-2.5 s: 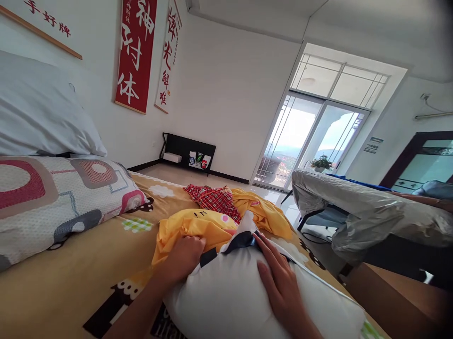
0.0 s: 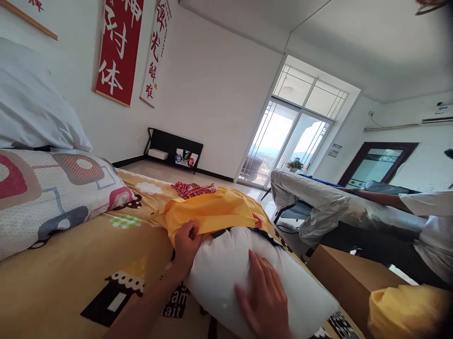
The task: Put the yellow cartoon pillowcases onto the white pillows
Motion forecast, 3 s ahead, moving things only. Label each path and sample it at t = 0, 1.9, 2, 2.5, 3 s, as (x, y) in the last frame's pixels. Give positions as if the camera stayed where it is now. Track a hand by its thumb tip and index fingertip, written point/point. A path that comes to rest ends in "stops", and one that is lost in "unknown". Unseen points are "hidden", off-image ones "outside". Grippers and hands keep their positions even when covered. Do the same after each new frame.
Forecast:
white pillow: (251, 278) (278, 283) (284, 286) (271, 304) (266, 293)
yellow cartoon pillowcase: (212, 213) (227, 221) (232, 221) (237, 230) (232, 228)
left hand: (201, 231)/(193, 236) (222, 261)/(218, 272) (227, 262)/(225, 272) (228, 263)/(233, 261) (215, 246)/(218, 251)
right hand: (234, 284)/(248, 255) (214, 269)/(210, 267) (217, 272)/(214, 269) (269, 287)/(283, 254) (225, 287)/(234, 252)

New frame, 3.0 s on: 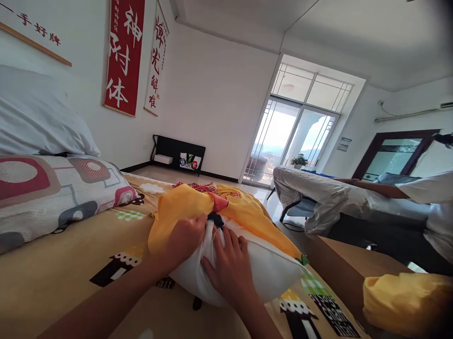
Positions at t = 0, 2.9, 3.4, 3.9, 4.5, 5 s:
white pillow: (237, 264) hidden (196, 325) (216, 295) (224, 313) (209, 263)
yellow cartoon pillowcase: (212, 213) (174, 231) (251, 204) (264, 222) (258, 229) (246, 209)
left hand: (197, 228)/(199, 232) (196, 256)/(196, 263) (224, 196)/(216, 201) (212, 231)/(203, 238) (200, 255)/(200, 260) (193, 218)/(194, 214)

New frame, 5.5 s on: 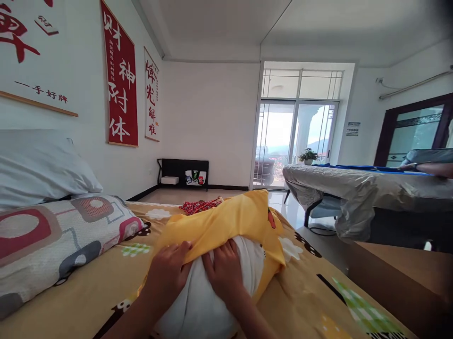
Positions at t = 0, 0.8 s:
white pillow: (209, 287) (232, 287)
yellow cartoon pillowcase: (223, 228) (205, 245)
left hand: (187, 257)/(192, 252) (191, 282)/(195, 292)
right hand: (207, 250)/(205, 245) (198, 297)/(195, 273)

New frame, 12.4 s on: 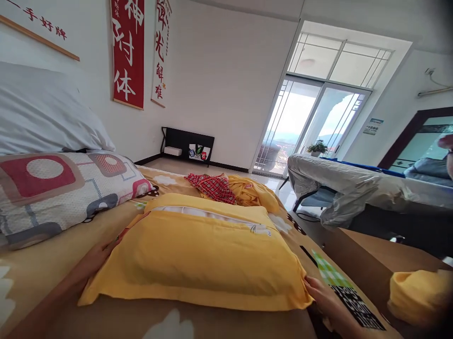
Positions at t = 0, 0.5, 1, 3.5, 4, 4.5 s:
white pillow: (202, 215) (204, 223) (207, 236) (200, 194) (223, 234) (190, 226)
yellow cartoon pillowcase: (202, 254) (213, 245) (203, 280) (181, 236) (196, 260) (188, 258)
left hand: (126, 231)/(127, 238) (109, 228)/(108, 233) (90, 256)/(88, 271) unknown

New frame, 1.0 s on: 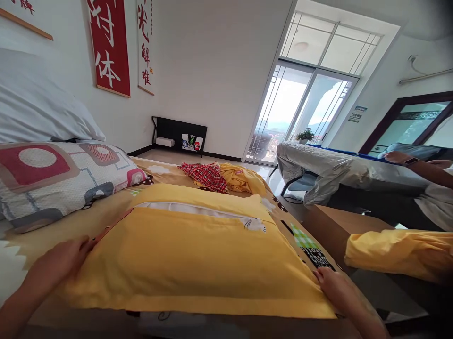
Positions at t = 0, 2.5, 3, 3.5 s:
white pillow: (198, 211) (190, 176) (211, 209) (183, 203)
yellow cartoon pillowcase: (198, 254) (177, 219) (191, 239) (184, 238)
right hand: (318, 267)/(318, 279) (250, 197)/(250, 195) (235, 210)/(237, 207) (240, 204)/(240, 203)

